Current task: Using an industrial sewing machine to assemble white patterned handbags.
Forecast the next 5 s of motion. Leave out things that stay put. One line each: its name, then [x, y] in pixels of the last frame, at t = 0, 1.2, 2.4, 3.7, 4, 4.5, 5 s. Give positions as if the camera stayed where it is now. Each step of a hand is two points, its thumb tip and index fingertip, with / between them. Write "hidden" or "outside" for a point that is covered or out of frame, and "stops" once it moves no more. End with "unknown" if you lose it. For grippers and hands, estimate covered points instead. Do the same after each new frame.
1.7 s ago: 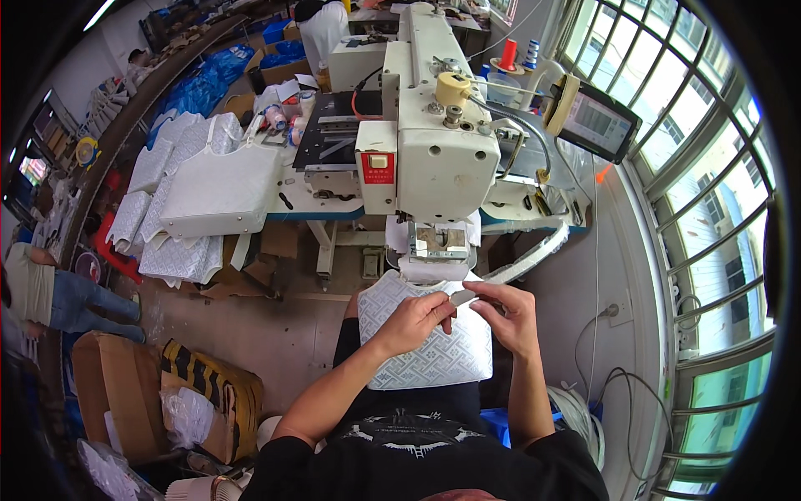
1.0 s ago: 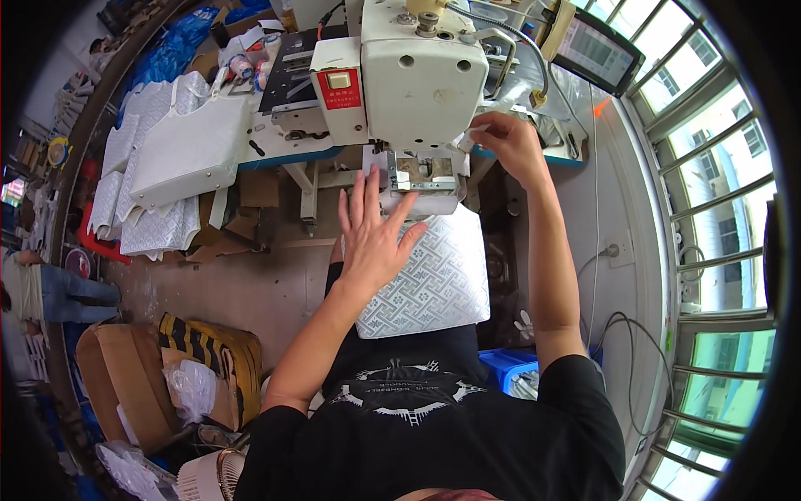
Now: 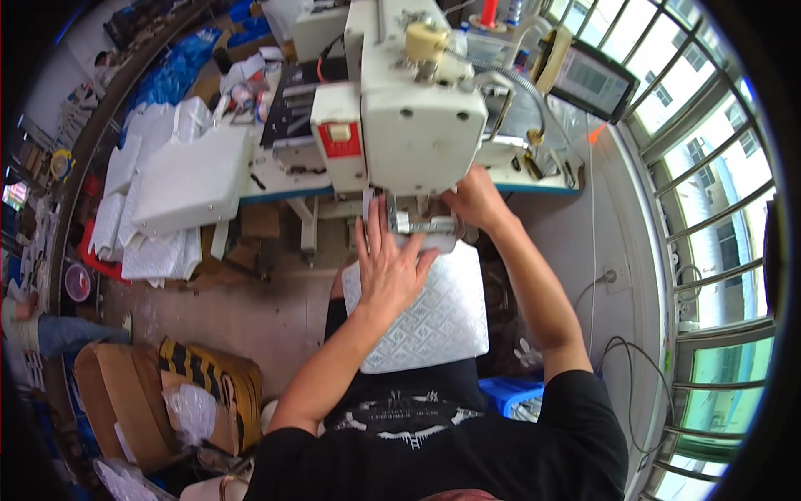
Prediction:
white handle strap: hidden hidden [496, 161] [493, 168] [491, 172] stops
left hand: [438, 251]/[420, 230] [436, 248]/[424, 214] [364, 241]/[356, 256] [366, 229]/[353, 243] [369, 227]/[361, 241] [375, 226]/[371, 241] [376, 227]/[369, 244]
right hand: [439, 189]/[430, 175] [433, 277]/[425, 262] [452, 253]/[471, 237] [456, 248]/[474, 230] [457, 247]/[472, 229] [460, 247]/[472, 238] [459, 248]/[474, 240]

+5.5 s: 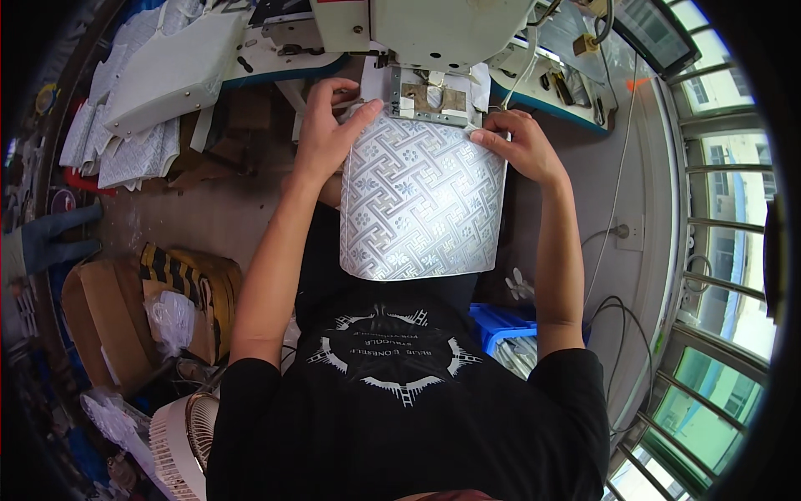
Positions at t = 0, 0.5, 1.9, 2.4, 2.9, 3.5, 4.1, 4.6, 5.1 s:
white handle strap: [522, 75] [536, 61] hidden hidden hidden hidden hidden hidden hidden
left hand: [370, 96]/[360, 98] [433, 131]/[425, 94] [427, 136]/[429, 107] [426, 129]/[435, 105] [422, 135]/[433, 107] [424, 138]/[433, 109] [427, 130]/[424, 103] [413, 124]/[413, 95] [412, 140]/[415, 95]
right hand: [472, 140]/[484, 134] [447, 78]/[446, 60] [438, 92]/[433, 79] [421, 74]/[421, 65] [452, 94]/[439, 82] [460, 104]/[457, 95] [458, 101]/[467, 94] [448, 97]/[455, 91] [457, 93]/[465, 92]

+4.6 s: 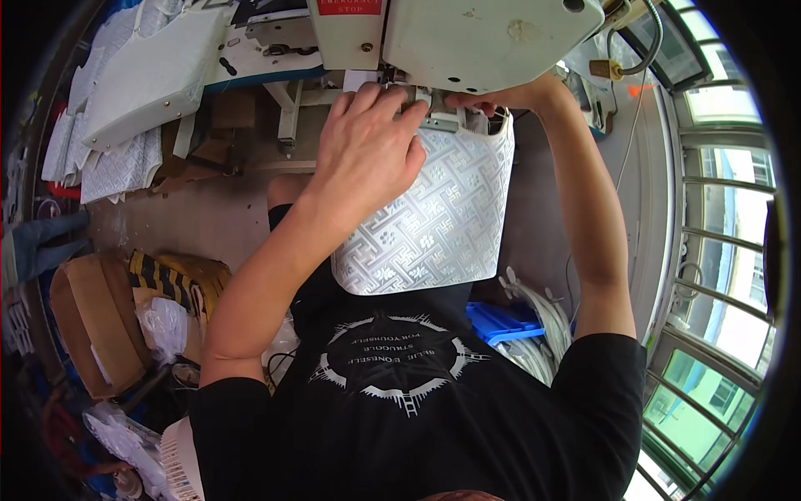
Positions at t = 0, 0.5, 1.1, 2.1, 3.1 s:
white patterned handbag: [425, 207] [424, 205] [431, 216] [430, 215] [461, 279]
white handle strap: hidden hidden [529, 71] [578, 60] [505, 42]
left hand: [415, 139]/[416, 107] [414, 156]/[417, 107] [371, 208]/[359, 144] [389, 288]/[341, 214] [401, 328]/[373, 253]
right hand: [450, 105]/[456, 97] [459, 101]/[467, 99] [498, 111]/[495, 87] [582, 138]/[540, 107] [534, 83]/[541, 72]

